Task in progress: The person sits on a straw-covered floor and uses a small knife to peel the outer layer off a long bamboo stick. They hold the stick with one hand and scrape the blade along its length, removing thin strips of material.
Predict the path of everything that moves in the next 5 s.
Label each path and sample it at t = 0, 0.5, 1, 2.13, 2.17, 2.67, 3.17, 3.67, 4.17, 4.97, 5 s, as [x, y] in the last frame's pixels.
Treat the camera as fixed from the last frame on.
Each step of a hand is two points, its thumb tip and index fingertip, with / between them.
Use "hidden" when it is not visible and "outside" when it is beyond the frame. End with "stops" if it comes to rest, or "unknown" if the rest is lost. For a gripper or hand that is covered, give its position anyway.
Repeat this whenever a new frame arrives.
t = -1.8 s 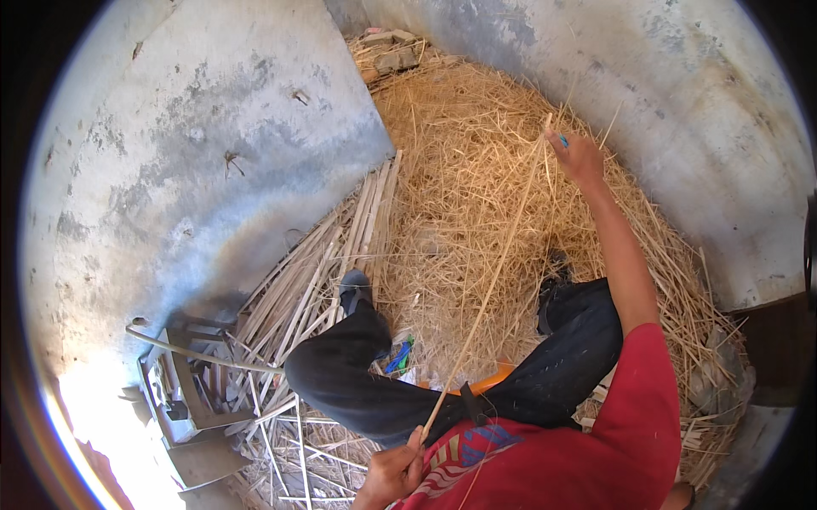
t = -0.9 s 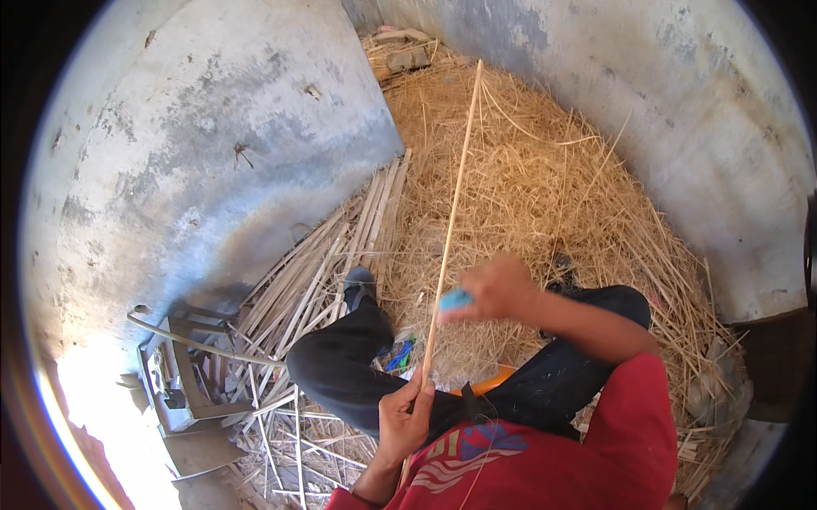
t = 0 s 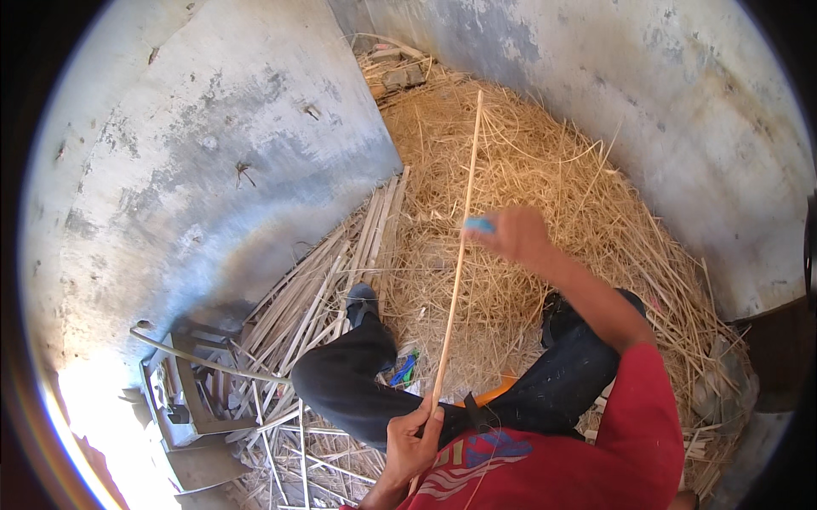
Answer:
long bamboo stick: [456, 291] [449, 298] [429, 295] [441, 278] [446, 282] [465, 289] [494, 315] [446, 284] [451, 279] [442, 281] [444, 281]
blue utility knife: [480, 226] [467, 277] [524, 203] [456, 287] [467, 254] [490, 232] [544, 166] [480, 295] [467, 299] [453, 325] [456, 327]
left hand: [438, 410]/[434, 393] [433, 428]/[427, 407] [417, 423]/[421, 405] [432, 409]/[430, 386] [434, 412]/[432, 389] [441, 428]/[441, 403] [441, 463]/[444, 444] [428, 408]/[438, 387] [429, 395]/[442, 375] [419, 402]/[440, 386] [418, 402]/[440, 386]
right hand: [460, 253]/[490, 247] [458, 279]/[487, 263] [500, 203]/[524, 227] [443, 305]/[472, 275] [452, 276]/[482, 255] [474, 249]/[511, 245] [525, 161]/[552, 181] [468, 299]/[502, 287] [449, 334]/[485, 304] [445, 330]/[478, 302] [445, 335]/[477, 305]

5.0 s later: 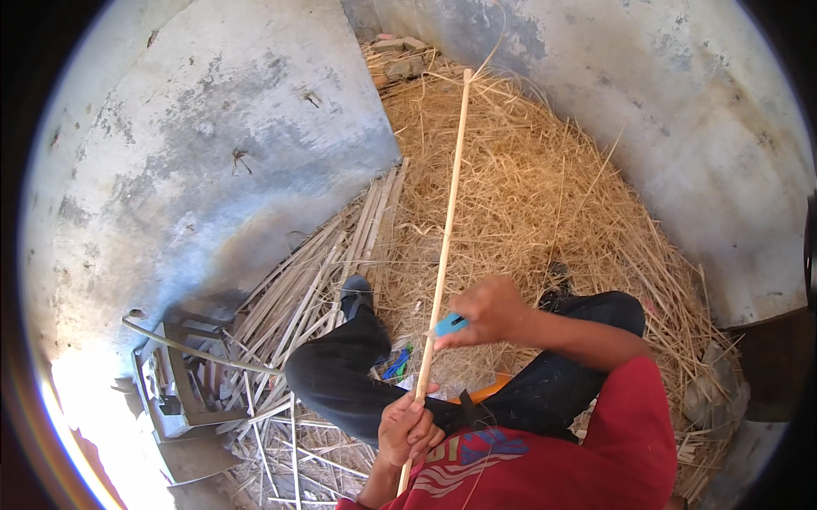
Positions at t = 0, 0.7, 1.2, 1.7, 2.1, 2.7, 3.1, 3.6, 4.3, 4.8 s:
long bamboo stick: [440, 278] [456, 287] [471, 299] [438, 272] [454, 275] [449, 274] [454, 270] [465, 271] [474, 282] [528, 303]
blue utility knife: [452, 325] [483, 228] [530, 199] [476, 306] [474, 280] [469, 273] [467, 296] [497, 223] [510, 196] [594, 149]
left hand: [413, 401]/[436, 385] [423, 424]/[443, 406] [434, 427]/[447, 410] [421, 384]/[429, 361] [434, 390]/[437, 370] [434, 396]/[436, 376] [431, 398]/[434, 373] [433, 415]/[441, 391] [437, 439]/[445, 414] [442, 459]/[450, 445]
right hand: [442, 333]/[474, 303] [468, 244]/[495, 233] [511, 193]/[531, 215] [459, 331]/[493, 307] [459, 308]/[492, 287] [454, 304]/[492, 283] [455, 301]/[492, 276] [480, 245]/[514, 235] [499, 204]/[516, 204] [577, 138]/[584, 152]

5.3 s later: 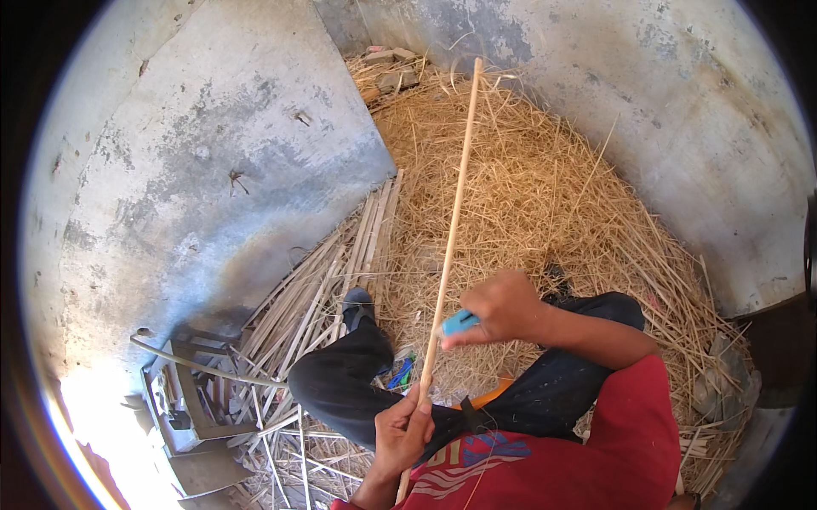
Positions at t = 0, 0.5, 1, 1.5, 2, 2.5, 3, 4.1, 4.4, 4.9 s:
long bamboo stick: [446, 278] [439, 294] [442, 293] [472, 302] [474, 311] [394, 297] [387, 292] [329, 281] [305, 285] [306, 290]
blue utility knife: [460, 323] [446, 275] [454, 257] [494, 209] [550, 176] [621, 315] [609, 389] [620, 403] stops
machete with wooden handle: hidden hidden hidden hidden hidden [643, 378] [643, 378] [644, 380] [645, 376] [653, 355]
left hand: [428, 403]/[431, 383] [429, 405]/[423, 381] [430, 410]/[424, 386] [439, 448]/[437, 424] [422, 455]/[428, 434] [389, 379]/[390, 356] [390, 344]/[373, 313] [305, 346]/[298, 323] [283, 341]/[277, 327] [285, 343]/[283, 336]
right hand: [450, 333]/[486, 303] [443, 304]/[479, 285] [446, 278]/[482, 265] [484, 207]/[510, 211] [530, 162]/[558, 191] [606, 315]/[613, 320] [598, 385]/[600, 394] [615, 398]/[620, 400] [615, 401]/[621, 403] [630, 388]/[634, 394]

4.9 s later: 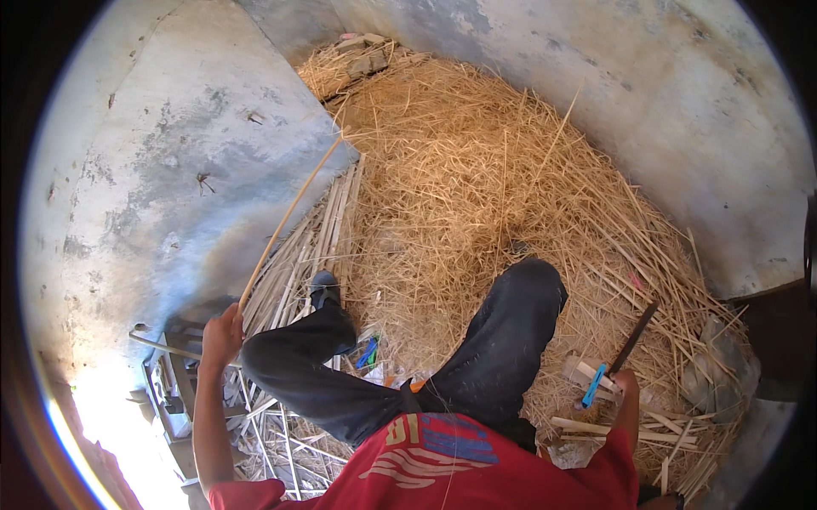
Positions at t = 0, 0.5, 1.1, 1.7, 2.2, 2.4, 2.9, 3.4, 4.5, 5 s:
long bamboo stick: [258, 270] [260, 280] [222, 299] [205, 294] [198, 227] [214, 179] [252, 140] [238, 155] [243, 159] [259, 153]
machete with wooden handle: [631, 342] [613, 299] [564, 313] [565, 189] [350, 250] [344, 226] [390, 272] [389, 273] [363, 222] [365, 223]
left hand: [240, 318]/[240, 312] [244, 326]/[244, 317] [201, 326]/[202, 319] [210, 293]/[208, 296] [229, 229]/[226, 229] [243, 186]/[237, 184] [250, 151]/[255, 144] [241, 168]/[243, 162] [241, 162]/[245, 163] [253, 156]/[256, 154]
right hand: [610, 375]/[615, 382] [619, 329]/[621, 330] [580, 325]/[581, 325] [537, 255]/[581, 220] [406, 297]/[410, 283] [388, 265]/[391, 259] [410, 300]/[418, 291] [408, 303]/[416, 295] [390, 276]/[397, 268] [391, 278]/[397, 271]

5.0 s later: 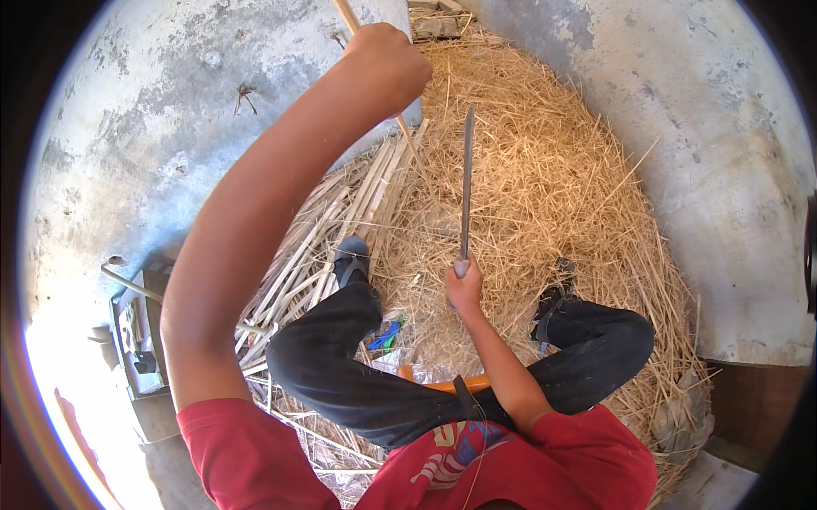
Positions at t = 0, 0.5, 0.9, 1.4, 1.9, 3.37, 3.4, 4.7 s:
long bamboo stick: [386, 87] [362, 85] [350, 85] [336, 94] [339, 90] [407, 88] [407, 87] [369, 93]
machete with wooden handle: [465, 214] [456, 214] [454, 247] [455, 245] [449, 227] [447, 242] [449, 248] [454, 244]
left hand: [374, 88]/[381, 87] [341, 84]/[350, 85] [324, 93]/[335, 85] [318, 97]/[328, 89] [321, 90]/[325, 86] [399, 76]/[400, 79] [399, 76]/[399, 79] [347, 89]/[355, 89]
right hand: [449, 271]/[455, 265] [439, 273]/[447, 269] [444, 289]/[452, 283] [446, 287]/[453, 282] [440, 278]/[448, 271] [439, 278]/[442, 275] [441, 280]/[444, 276] [444, 283]/[448, 284]

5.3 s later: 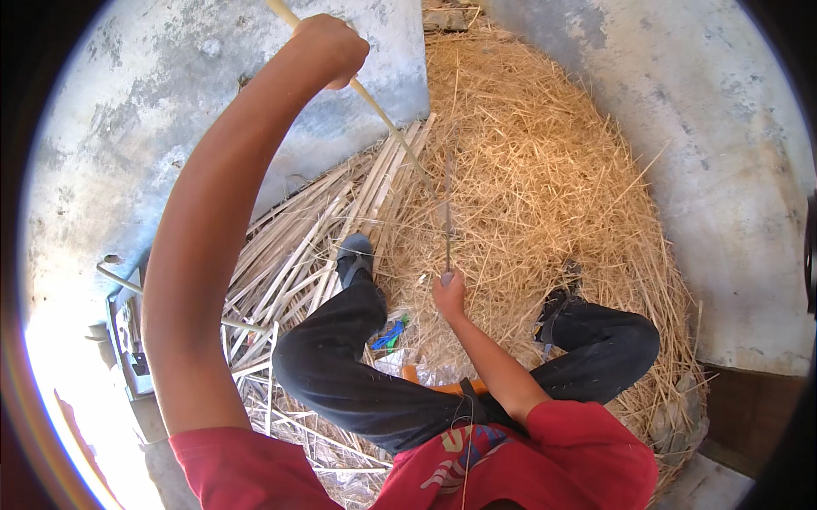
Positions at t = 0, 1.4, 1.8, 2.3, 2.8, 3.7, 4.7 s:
long bamboo stick: [351, 82] [281, 189] [306, 308] [179, 312] [218, 252] [279, 248] [489, 245]
blue utility knife: hidden [564, 427] [564, 427] [564, 427] [547, 412] [548, 409] [567, 329]
machete with wooden handle: [448, 232] [535, 297] [704, 328] [602, 387] [590, 395] [590, 395] hidden
left hand: [319, 74]/[329, 73] [353, 210]/[343, 210] [296, 321]/[302, 308] [181, 343]/[173, 334] [217, 312]/[198, 292] [277, 286]/[253, 268] [426, 205]/[400, 148]
right hand: [436, 280]/[444, 277] [549, 368]/[553, 360] [658, 366]/[664, 364] [585, 404]/[588, 404] [548, 403]/[545, 409] [518, 402]/[518, 402] [535, 310]/[546, 302]

